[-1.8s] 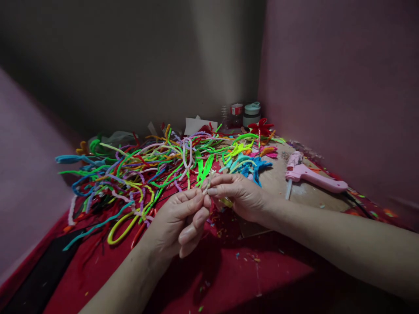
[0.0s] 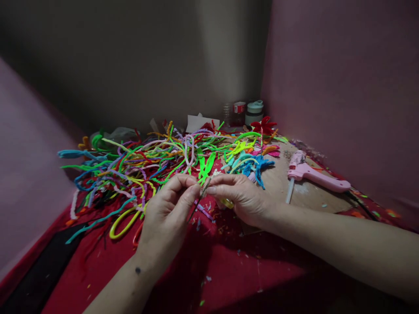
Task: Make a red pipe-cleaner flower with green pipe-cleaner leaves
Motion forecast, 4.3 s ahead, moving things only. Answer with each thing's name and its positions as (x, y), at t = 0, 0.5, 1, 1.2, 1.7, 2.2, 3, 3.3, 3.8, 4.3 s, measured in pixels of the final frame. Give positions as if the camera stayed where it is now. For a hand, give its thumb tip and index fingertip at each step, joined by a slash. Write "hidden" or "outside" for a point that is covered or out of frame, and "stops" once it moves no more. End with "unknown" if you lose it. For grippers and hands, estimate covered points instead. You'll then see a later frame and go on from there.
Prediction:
thin green flower stem wire: (197, 202) (196, 205) (203, 188) (201, 187) (204, 186) (207, 185) (205, 187) (204, 186) (207, 183) (197, 168)
small yellowish tape roll: (225, 201) (228, 196) (226, 201) (225, 200) (226, 198) (228, 197) (225, 200) (225, 200) (226, 196) (215, 190)
left hand: (201, 189)/(201, 192) (189, 179)/(185, 188) (204, 199)/(207, 193) (202, 194)/(203, 191) (207, 188)/(206, 194) (211, 196)/(213, 192) (207, 189)/(210, 196) (202, 191)/(206, 197) (210, 192)/(210, 192) (197, 171)/(197, 182)
right hand: (207, 193)/(207, 189) (211, 185)/(212, 183) (208, 190)/(208, 187) (209, 188)/(207, 185) (210, 186)/(206, 183) (213, 185)/(211, 180) (215, 189)/(211, 193) (210, 185)/(205, 182) (211, 179)/(209, 179) (197, 171)/(192, 167)

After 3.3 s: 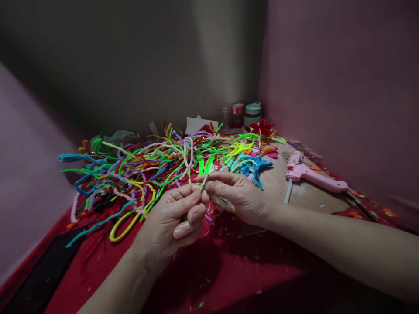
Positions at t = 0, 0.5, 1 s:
thin green flower stem wire: (202, 188) (205, 185) (195, 170)
small yellowish tape roll: (223, 202) (225, 198) (213, 192)
left hand: (200, 194)/(205, 199) (209, 195)/(209, 194) (196, 174)/(195, 185)
right hand: (208, 187)/(203, 184) (209, 182)/(207, 181) (195, 174)/(191, 169)

